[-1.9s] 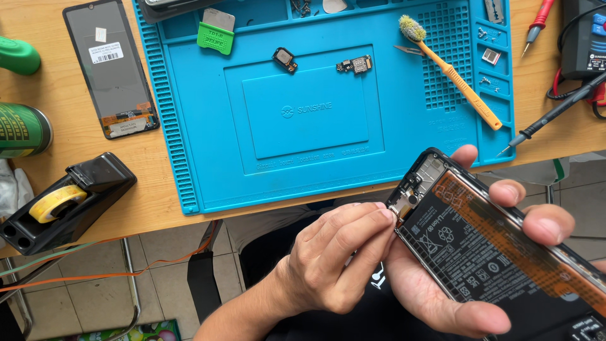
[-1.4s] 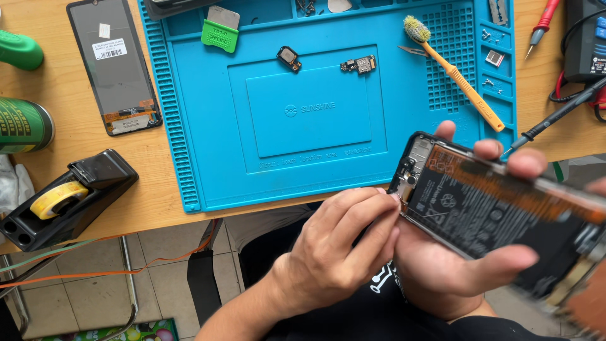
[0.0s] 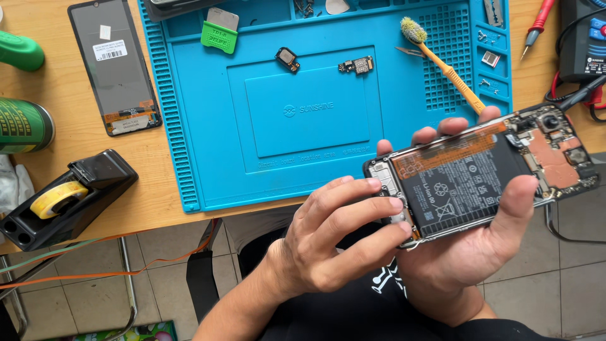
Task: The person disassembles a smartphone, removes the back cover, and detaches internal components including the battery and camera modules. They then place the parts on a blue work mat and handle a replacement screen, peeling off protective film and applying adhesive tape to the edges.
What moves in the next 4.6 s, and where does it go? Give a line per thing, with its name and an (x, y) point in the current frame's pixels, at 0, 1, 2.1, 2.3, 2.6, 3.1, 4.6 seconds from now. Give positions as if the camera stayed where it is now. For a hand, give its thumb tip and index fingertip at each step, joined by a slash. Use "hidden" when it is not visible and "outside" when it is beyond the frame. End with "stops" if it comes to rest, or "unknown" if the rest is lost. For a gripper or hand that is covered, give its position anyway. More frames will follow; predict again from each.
opened smartphone with exposed battery: (481, 175) (489, 161) (443, 173) (435, 172) (433, 174) (432, 168) (408, 178)
left hand: (395, 250)/(406, 234) (399, 243)/(406, 234) (402, 262)/(404, 267) (393, 291)/(412, 270) (374, 296)/(411, 284) (384, 270)/(394, 264) (390, 242)/(413, 214)
right hand: (530, 187)/(493, 121) (524, 179)/(497, 110) (502, 170)/(422, 118) (497, 177)/(403, 122) (480, 183)/(398, 125) (479, 173)/(408, 119) (457, 164)/(372, 142)

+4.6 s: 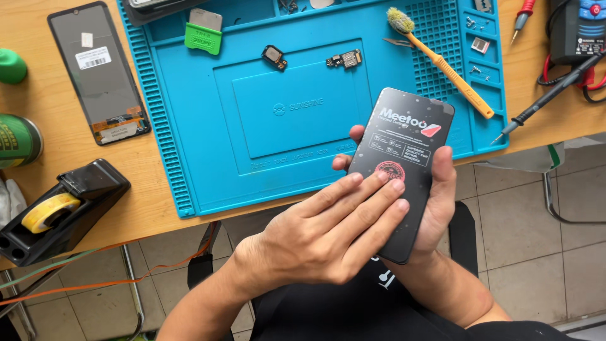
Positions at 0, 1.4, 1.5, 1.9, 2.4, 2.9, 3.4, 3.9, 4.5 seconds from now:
opened smartphone with exposed battery: (398, 172) (389, 198) (390, 197) (386, 196) (347, 167) (319, 163) (333, 185) (341, 193) (335, 151)
left hand: (382, 238)/(405, 209) (398, 279)/(413, 228) (401, 280)/(417, 225) (405, 276)/(413, 225) (339, 203)/(329, 171) (306, 176)/(280, 138) (318, 194)/(308, 151) (321, 215)/(287, 163) (324, 186)/(321, 120)
right hand: (447, 156)/(361, 137) (412, 227)/(399, 208) (404, 226)/(409, 213) (384, 243)/(359, 189) (325, 227)/(376, 150) (356, 187)/(343, 154) (337, 213)/(337, 209) (357, 216)/(361, 211) (335, 163)/(328, 155)

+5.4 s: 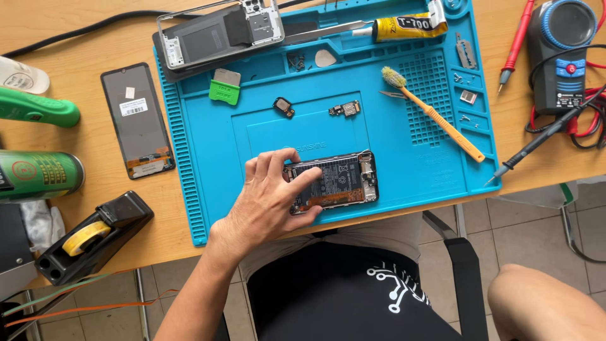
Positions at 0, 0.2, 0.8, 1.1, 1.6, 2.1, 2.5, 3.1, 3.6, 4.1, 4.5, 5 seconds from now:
small charging port circuit board: (346, 109) (346, 109) (376, 116) (405, 161) (402, 190) (380, 207) (380, 205) (368, 167) stops
left hand: (321, 212)/(318, 179) (319, 219)/(316, 179) (317, 219)/(322, 179) (318, 218)/(323, 179) (325, 219)/(330, 182) (379, 228)/(374, 195) (384, 228)/(377, 204) (354, 193)/(355, 179) (353, 193)/(358, 176) (353, 193)/(361, 176) (348, 198)/(362, 177) (352, 195)/(362, 172)

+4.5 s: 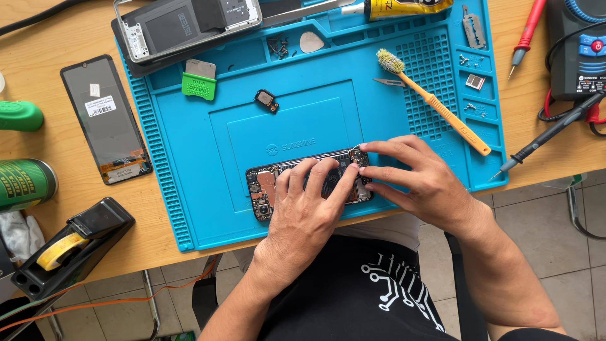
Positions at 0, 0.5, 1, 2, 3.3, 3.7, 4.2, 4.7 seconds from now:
small charging port circuit board: (359, 160) (360, 164) (363, 172) (366, 194) hidden hidden hidden hidden
left hand: (339, 197)/(354, 175) (344, 194)/(353, 171) (357, 192)/(361, 150) (366, 215)/(382, 180) (359, 174)/(369, 160) stops
right hand: (372, 187)/(359, 178) (370, 187)/(364, 160) (375, 187)/(373, 163) (351, 218)/(373, 200) (392, 202)/(384, 188) (391, 203)/(380, 191) (390, 201)/(375, 186) (386, 194)/(372, 181)

